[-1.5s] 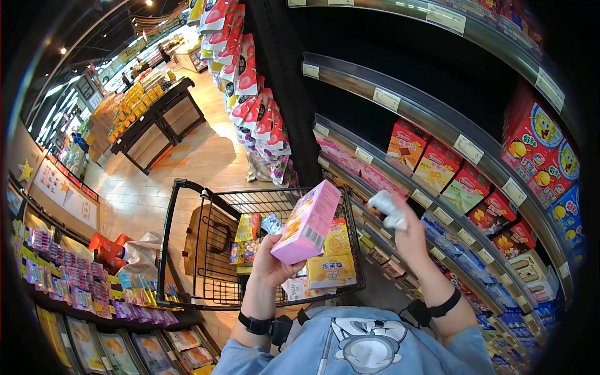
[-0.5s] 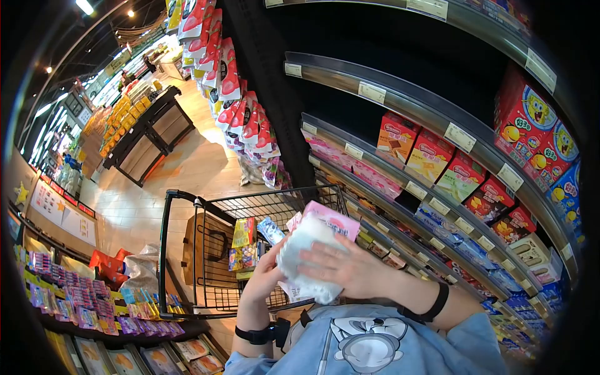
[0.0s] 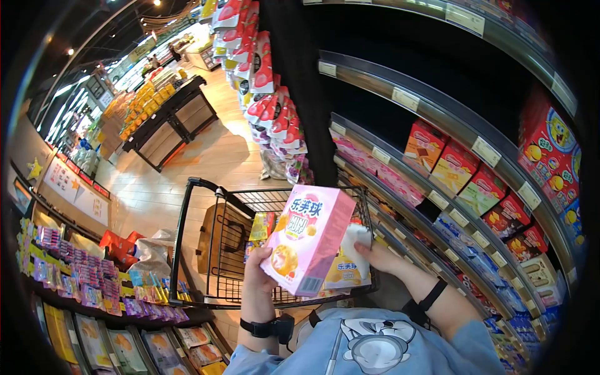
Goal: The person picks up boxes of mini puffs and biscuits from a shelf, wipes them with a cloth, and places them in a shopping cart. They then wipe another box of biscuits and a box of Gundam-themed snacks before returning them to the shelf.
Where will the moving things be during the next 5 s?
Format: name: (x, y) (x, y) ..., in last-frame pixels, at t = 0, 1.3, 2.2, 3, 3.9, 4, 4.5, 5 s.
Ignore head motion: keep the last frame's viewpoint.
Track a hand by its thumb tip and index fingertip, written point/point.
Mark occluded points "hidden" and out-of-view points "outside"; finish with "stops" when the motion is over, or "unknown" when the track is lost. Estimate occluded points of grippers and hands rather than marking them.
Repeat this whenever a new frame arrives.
white cloth: (356, 246) hidden hidden hidden hidden hidden (463, 282) (347, 266)

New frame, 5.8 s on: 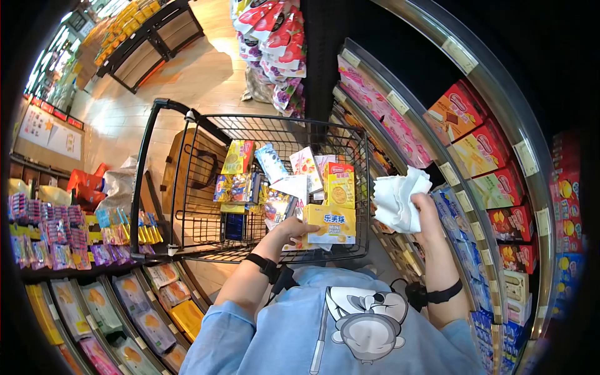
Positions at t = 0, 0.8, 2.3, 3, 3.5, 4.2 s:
white cloth: (400, 200) (374, 190) (314, 246) (428, 217) (311, 258) (313, 270)
yellow Mini Puff box: (330, 224) (314, 217) (360, 188) (357, 192) (346, 174) (355, 191)
left hand: (323, 231)/(308, 232) (294, 238)/(285, 211) (298, 209)/(326, 202) (321, 218)/(317, 193) (261, 214)/(307, 194) (310, 250)/(317, 206)
right hand: (408, 197)/(404, 184) (372, 218)/(366, 190) (334, 261)/(302, 258) (407, 201)/(405, 176) (330, 273)/(303, 257) (336, 284)/(306, 262)

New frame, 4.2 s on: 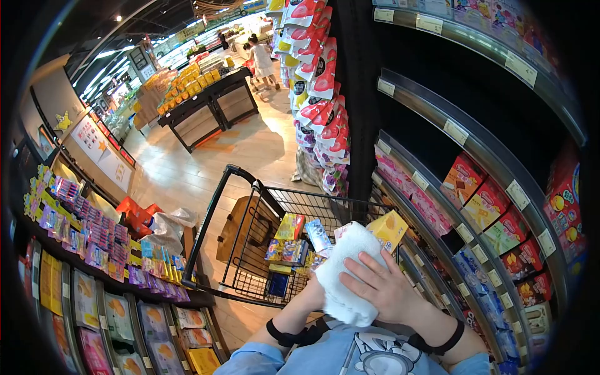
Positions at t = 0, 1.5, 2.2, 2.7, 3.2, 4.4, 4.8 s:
white cloth: (351, 274) (360, 248) (378, 251) (352, 282) (372, 291) hidden hidden
yellow Mini Puff box: (380, 236) (373, 231) (330, 239) (318, 239) (365, 234) (567, 287) hidden
left hand: (349, 274)/(355, 250) (331, 249)/(349, 240) (293, 240)/(320, 234) (282, 248)/(307, 233) (334, 260)/(344, 239) (534, 304)/(549, 275) unknown
right hand: (365, 301)/(346, 276) (359, 291)/(348, 257) (383, 274)/(366, 259) (365, 294)/(357, 274) (383, 252)/(380, 236) unknown

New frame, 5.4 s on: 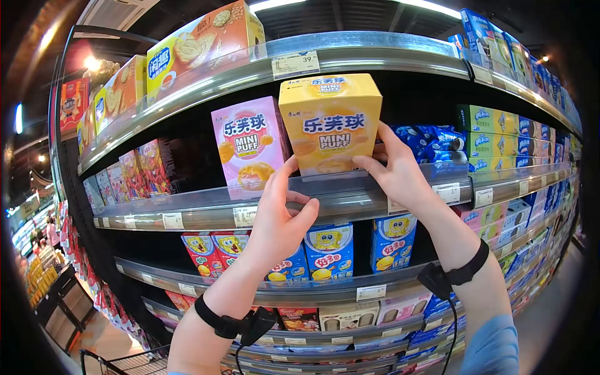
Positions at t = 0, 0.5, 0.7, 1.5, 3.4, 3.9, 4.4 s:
yellow Mini Puff box: (331, 125) (326, 137) (325, 136) (321, 137) (343, 133) hidden hidden
left hand: (312, 205)/(293, 159) (317, 204)/(297, 165) (318, 207)/(300, 167) (303, 228)/(297, 190) (156, 371)/(154, 364) outside outside
right hand: (360, 158)/(366, 123) (351, 150)/(360, 134) (347, 151)/(358, 137) (329, 157)/(336, 142) (206, 366)/(200, 361) outside outside

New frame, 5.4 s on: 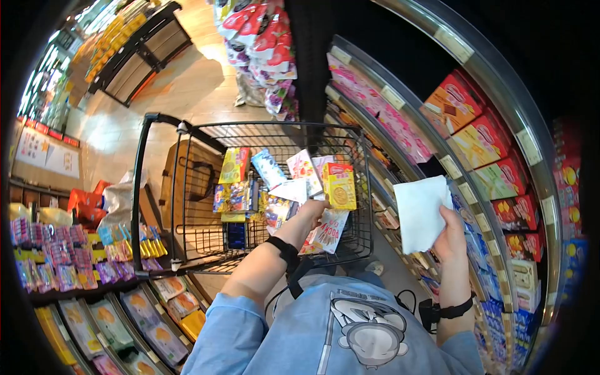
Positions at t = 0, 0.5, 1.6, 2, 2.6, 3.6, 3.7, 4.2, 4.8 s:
white cloth: (421, 213) (445, 234) (444, 225) (468, 209) (447, 186) (403, 209) (442, 178) (366, 222) (422, 193)
yellow and red Nestle biscuit box: (340, 186) (337, 189) (356, 221) (381, 199) (387, 215) (340, 222) (368, 203) (382, 172) (363, 181)
left hand: (331, 204)/(328, 206) (337, 195)/(332, 196) (363, 241)/(363, 208) (366, 237)/(361, 193) (372, 248)/(357, 186) (332, 201)/(363, 201) (335, 204)/(361, 204) (351, 200)/(379, 200) (349, 213)/(350, 199)
right hand: (442, 207)/(437, 196) (458, 231)/(451, 220) (447, 246)/(462, 206) (451, 239)/(468, 202) (439, 226)/(448, 190) (415, 247)/(415, 219) (443, 213)/(450, 180) (379, 261)/(357, 246) (419, 229)/(423, 202)

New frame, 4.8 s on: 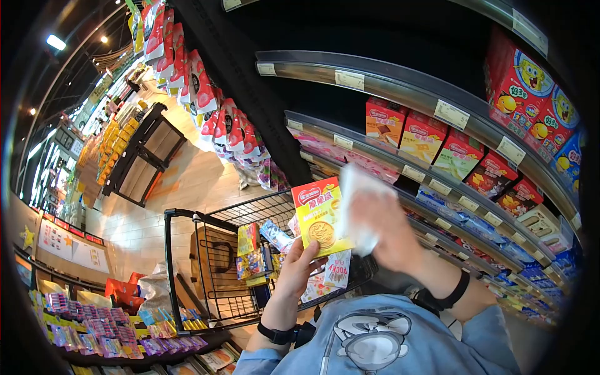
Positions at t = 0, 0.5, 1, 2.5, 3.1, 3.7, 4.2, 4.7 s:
white cloth: (364, 208) (355, 194) (349, 255) stops
yellow and red Nestle biscuit box: (322, 217) (320, 240) (304, 235) (467, 242) (468, 250) (456, 249) (460, 204) (459, 241)
left hand: (313, 243)/(317, 234) (302, 263)/(303, 247) (290, 262)/(292, 245) (440, 256)/(439, 226) (453, 233)/(449, 229) (442, 234)/(435, 226) (465, 246)/(429, 196) (449, 258)/(463, 213)
right hand: (368, 235)/(353, 214) (368, 214)/(360, 194) (345, 235)/(343, 217) (482, 250)/(487, 224) (487, 233)/(471, 234) (476, 234)/(460, 232) (471, 238)/(475, 204) (466, 245)/(467, 221)

